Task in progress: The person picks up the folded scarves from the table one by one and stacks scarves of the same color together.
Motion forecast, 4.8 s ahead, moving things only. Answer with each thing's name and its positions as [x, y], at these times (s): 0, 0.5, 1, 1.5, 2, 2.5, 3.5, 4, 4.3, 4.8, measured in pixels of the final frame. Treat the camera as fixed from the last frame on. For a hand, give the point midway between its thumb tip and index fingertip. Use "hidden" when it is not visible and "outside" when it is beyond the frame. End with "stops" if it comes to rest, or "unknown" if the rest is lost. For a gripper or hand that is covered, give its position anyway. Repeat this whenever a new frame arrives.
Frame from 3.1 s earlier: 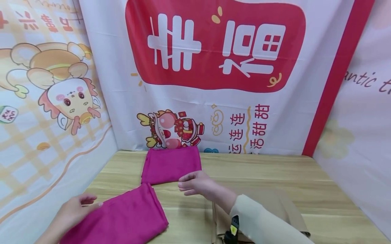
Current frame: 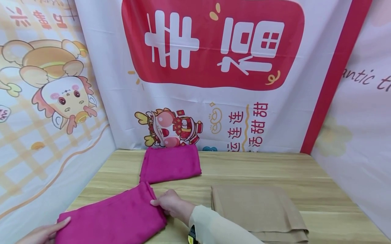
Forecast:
magenta folded scarf: [115, 218] [115, 218] [114, 218] [113, 217] [115, 217] [126, 213] [143, 210] [147, 212] stops
right hand: [151, 202] [151, 202] [150, 202] [150, 201] [154, 200] [163, 195] [179, 198] [182, 202] [182, 206] [184, 209]

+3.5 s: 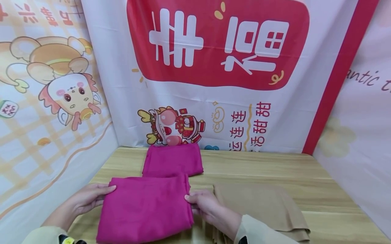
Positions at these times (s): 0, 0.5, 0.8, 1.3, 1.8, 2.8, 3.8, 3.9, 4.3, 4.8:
magenta folded scarf: [147, 207] [150, 208] [151, 209] [151, 211] [152, 212] stops
left hand: [115, 188] [120, 188] [123, 188] [123, 189] [123, 191] [120, 190] [118, 171] [119, 168] [125, 159] [137, 152]
right hand: [181, 196] [185, 200] [185, 203] [186, 206] [187, 210] [189, 205] [191, 178] [192, 173] [195, 157] [198, 155]

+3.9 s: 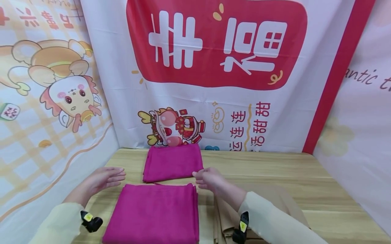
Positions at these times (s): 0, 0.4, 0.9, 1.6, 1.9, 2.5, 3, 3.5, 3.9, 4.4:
left hand: [120, 169] [126, 160] [138, 153] [145, 158] [146, 159] [145, 160] [145, 161] [146, 162] stops
right hand: [192, 173] [195, 157] [198, 155] [200, 156] [199, 157] [199, 159] [199, 159] stops

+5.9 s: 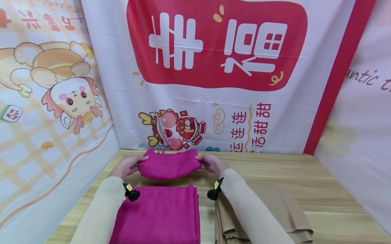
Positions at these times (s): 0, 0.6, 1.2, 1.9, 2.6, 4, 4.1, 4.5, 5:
magenta folded scarf: [170, 165] [169, 167] [168, 167] [164, 168] [158, 170] [151, 185] [151, 187] [150, 194] [150, 202]
left hand: [146, 157] [145, 157] [143, 156] [137, 156] [129, 157] [118, 172] [118, 174] [117, 180] [117, 188]
right hand: [193, 158] [193, 156] [193, 153] [190, 153] [187, 154] [185, 173] [185, 175] [183, 183] [183, 193]

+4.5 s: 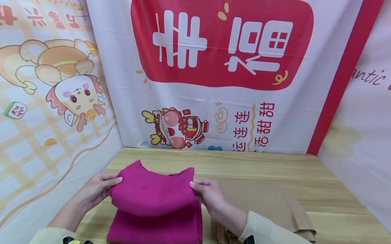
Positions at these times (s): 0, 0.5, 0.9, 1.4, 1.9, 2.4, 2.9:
magenta folded scarf: [153, 192] [153, 200] [153, 203] [153, 205] [153, 208] [153, 209] hidden
left hand: [121, 178] [120, 186] [120, 191] [121, 194] [119, 202] [118, 206] unknown
right hand: [186, 182] [186, 192] [187, 198] [188, 204] [187, 209] [188, 212] unknown

